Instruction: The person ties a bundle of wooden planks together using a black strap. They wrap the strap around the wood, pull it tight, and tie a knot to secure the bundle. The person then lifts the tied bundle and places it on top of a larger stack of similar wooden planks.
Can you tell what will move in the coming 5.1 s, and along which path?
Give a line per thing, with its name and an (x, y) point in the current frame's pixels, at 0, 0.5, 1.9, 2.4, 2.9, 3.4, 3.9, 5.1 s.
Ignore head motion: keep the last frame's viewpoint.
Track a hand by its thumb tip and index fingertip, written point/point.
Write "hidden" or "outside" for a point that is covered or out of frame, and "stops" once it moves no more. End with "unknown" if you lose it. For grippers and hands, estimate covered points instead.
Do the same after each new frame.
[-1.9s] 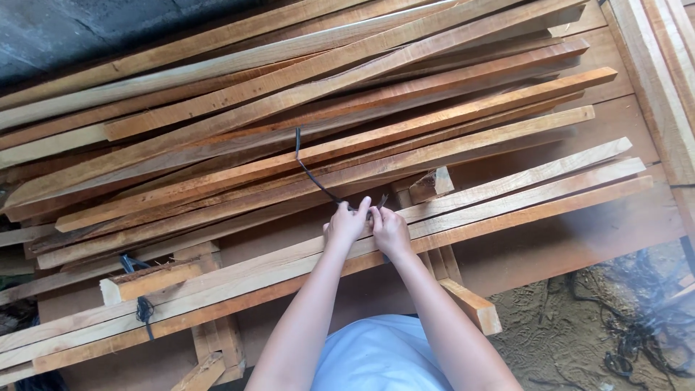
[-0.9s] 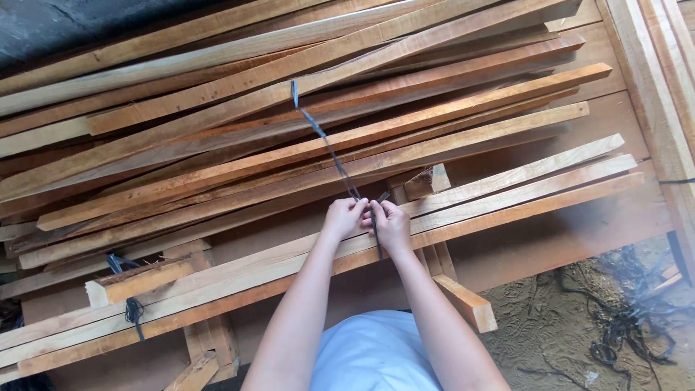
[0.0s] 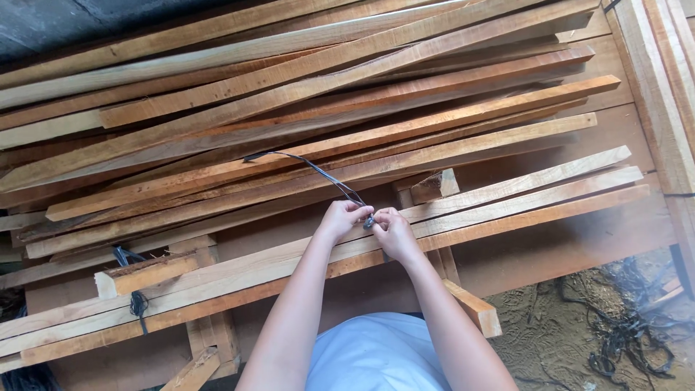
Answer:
black strap: (357, 203) (354, 199) (367, 194) (359, 190) (353, 195) (355, 197) (372, 195) (366, 197)
left hand: (371, 211)/(369, 213) (365, 198)/(366, 209) (372, 201)/(376, 213) (360, 195)/(367, 204) (360, 199)/(366, 207) (357, 197)/(361, 205) (367, 213)/(376, 203) (368, 215)/(367, 212)
right hand: (375, 230)/(368, 227) (372, 217)/(364, 219) (371, 234)/(372, 239) (372, 203)/(366, 215) (372, 235)/(367, 240) (362, 204)/(366, 215) (371, 201)/(369, 217) (372, 210)/(366, 210)

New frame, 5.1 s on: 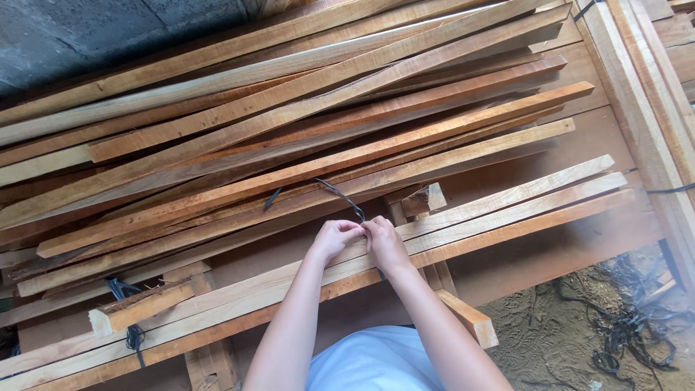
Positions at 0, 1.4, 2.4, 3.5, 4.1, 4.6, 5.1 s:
black strap: (361, 216) (362, 231) (369, 229) (369, 238) (372, 230) (372, 230) (378, 266)
left hand: (364, 233)/(363, 230) (362, 226)/(362, 227) (365, 222)/(370, 225) (367, 216)/(368, 218) (284, 256)/(280, 270) (257, 280)/(261, 280) (246, 297)/(232, 296)
right hand: (367, 229)/(361, 230) (372, 244)/(379, 249) (386, 237)/(380, 239) (384, 244)/(389, 234) (317, 247)/(348, 252) (321, 263)/(325, 254) (334, 264)/(363, 251)

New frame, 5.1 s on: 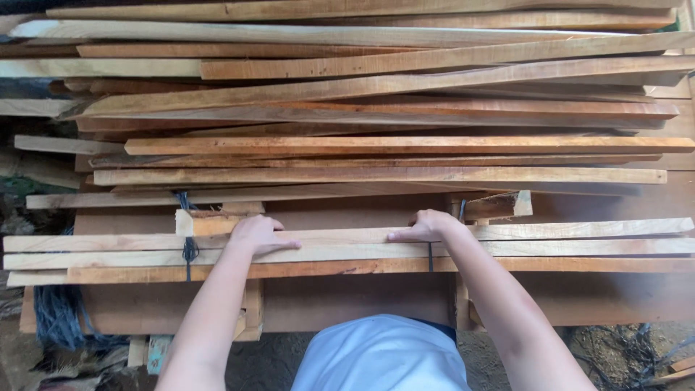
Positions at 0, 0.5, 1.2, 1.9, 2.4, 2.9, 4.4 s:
bundle of wooden planks: (350, 252) (350, 252) (354, 287) (360, 287) (359, 287) (330, 282) (259, 294)
black strap: (431, 250) (430, 250) (467, 306) (475, 311) (432, 324) (427, 315) hidden
left hand: (301, 239)/(283, 236) (300, 242)/(283, 237) (297, 308)/(298, 272) (311, 305)/(311, 270) (317, 305)/(312, 268) (282, 306)/(296, 292) (106, 304)/(138, 295)
right hand: (388, 236)/(412, 234) (387, 237)/(410, 235) (394, 309)/(404, 269) (405, 310)/(411, 273) (403, 311)/(411, 273) (339, 280)/(355, 263) (120, 289)/(161, 279)

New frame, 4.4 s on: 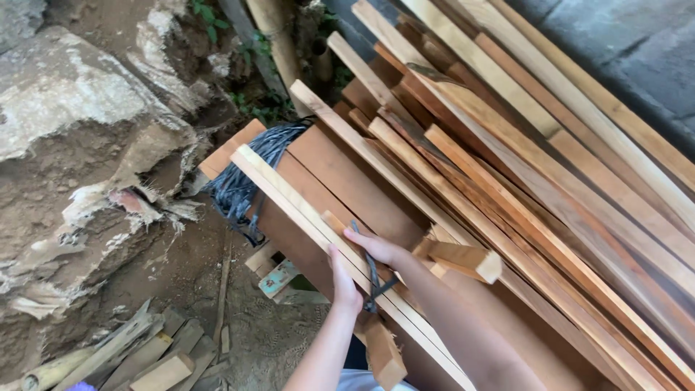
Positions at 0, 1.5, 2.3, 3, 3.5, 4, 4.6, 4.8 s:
bundle of wooden planks: (440, 350) (472, 386) outside (494, 385) (488, 369) (501, 381) (494, 377) (498, 373)
left hand: (330, 239)/(329, 239) outside/(467, 384) outside (434, 324)/(415, 323) (424, 300)/(417, 307) (455, 354)/(445, 377) (457, 377)/(503, 344) (463, 378)/(504, 339)
right hand: (339, 232)/(345, 239) outside/(505, 389) outside outside/(532, 384) outside/(536, 373) outside/(548, 384) outside/(546, 384) outside/(545, 377)

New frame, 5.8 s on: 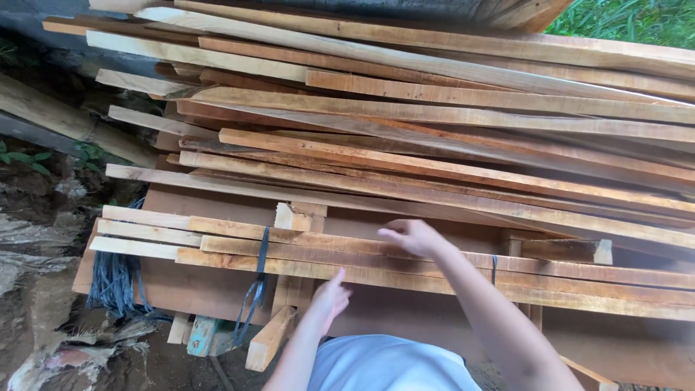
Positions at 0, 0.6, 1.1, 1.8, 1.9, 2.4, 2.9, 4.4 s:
bundle of wooden planks: (406, 266) (412, 268) (400, 296) (409, 309) (414, 310) (422, 312) (423, 308) (398, 308)
black strap: (494, 270) (474, 275) (460, 278) (472, 286) (474, 284) (491, 315) (469, 281) (496, 316)
left hand: (339, 270)/(340, 282) (381, 251)/(366, 242) (374, 316)/(360, 273) (380, 324)/(373, 287) (383, 326)/(376, 287) (480, 338)/(485, 294) (479, 329)/(480, 297) (278, 294)/(298, 285)
right hand: (379, 234)/(388, 230) (445, 240)/(457, 259) (444, 299)/(461, 284) (453, 302)/(463, 299) (458, 310)/(464, 296) (541, 329)/(542, 294) (553, 345)/(554, 307) (284, 292)/(293, 274)

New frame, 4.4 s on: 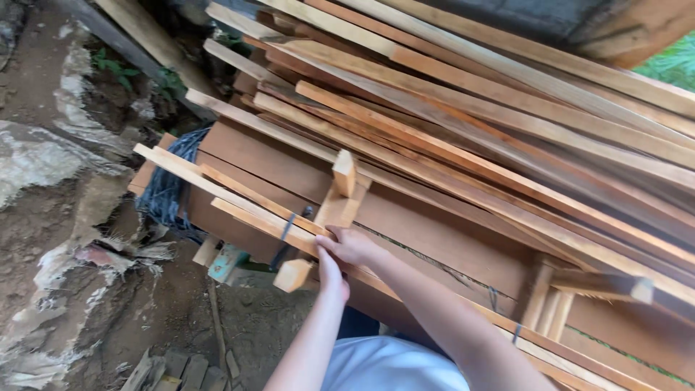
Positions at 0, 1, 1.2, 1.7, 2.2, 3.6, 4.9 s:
bundle of wooden planks: (418, 293) (417, 289) (413, 291) (420, 297) (429, 271) (440, 259) (437, 260)
black strap: (517, 331) (509, 322) (511, 318) (517, 308) (523, 299) (519, 286) (521, 283)
left hand: (313, 237)/(330, 241) (338, 254)/(339, 267) (367, 263)/(368, 275) (378, 262)/(371, 278) (369, 241)/(379, 252) (475, 281)/(466, 282) (345, 232)/(346, 243)
right hand: (318, 239)/(327, 230) (372, 228)/(371, 244) (419, 261)/(435, 281) (417, 270)/(427, 287) (428, 258)/(449, 262) (525, 328)/(501, 323) (410, 238)/(412, 236)

